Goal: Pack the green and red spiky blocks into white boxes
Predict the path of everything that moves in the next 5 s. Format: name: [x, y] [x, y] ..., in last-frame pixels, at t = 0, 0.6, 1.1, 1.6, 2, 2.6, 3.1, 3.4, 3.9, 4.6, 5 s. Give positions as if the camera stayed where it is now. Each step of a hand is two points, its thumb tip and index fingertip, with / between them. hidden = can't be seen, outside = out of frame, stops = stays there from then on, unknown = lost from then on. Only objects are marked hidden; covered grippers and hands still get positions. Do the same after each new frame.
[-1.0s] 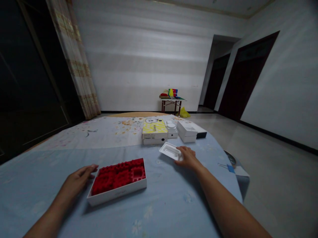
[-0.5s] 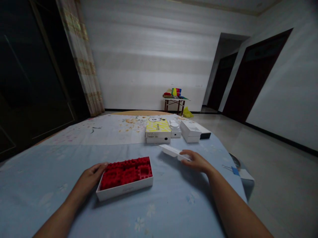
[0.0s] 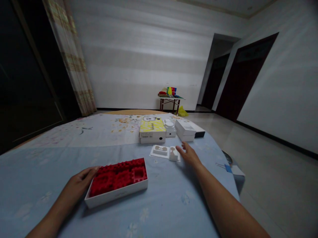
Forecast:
white molded plastic tray insert: [165, 153] [164, 150] [116, 167] [114, 178] [117, 176] stops
white box of red spiky blocks: [118, 182] [118, 182] [118, 182] [118, 182] [118, 182] [118, 182] [118, 182] [116, 186] stops
left hand: [99, 168]/[103, 168] [97, 168]/[103, 168] [91, 168]/[104, 169] [92, 169]/[103, 167] [99, 172]/[105, 166] [98, 174]/[106, 167] [91, 173]/[98, 162] [98, 197]/[104, 166] [98, 196]/[105, 164] [100, 202]/[111, 166] [98, 197]/[109, 167]
right hand: [177, 148]/[180, 142] [173, 156]/[175, 144] [132, 177]/[134, 155] [132, 187]/[130, 162] [134, 186]/[132, 161] [134, 187]/[132, 162] [138, 185]/[136, 151] [139, 187]/[134, 158] [139, 188]/[134, 159] [139, 187]/[134, 160] [150, 170]/[151, 145]

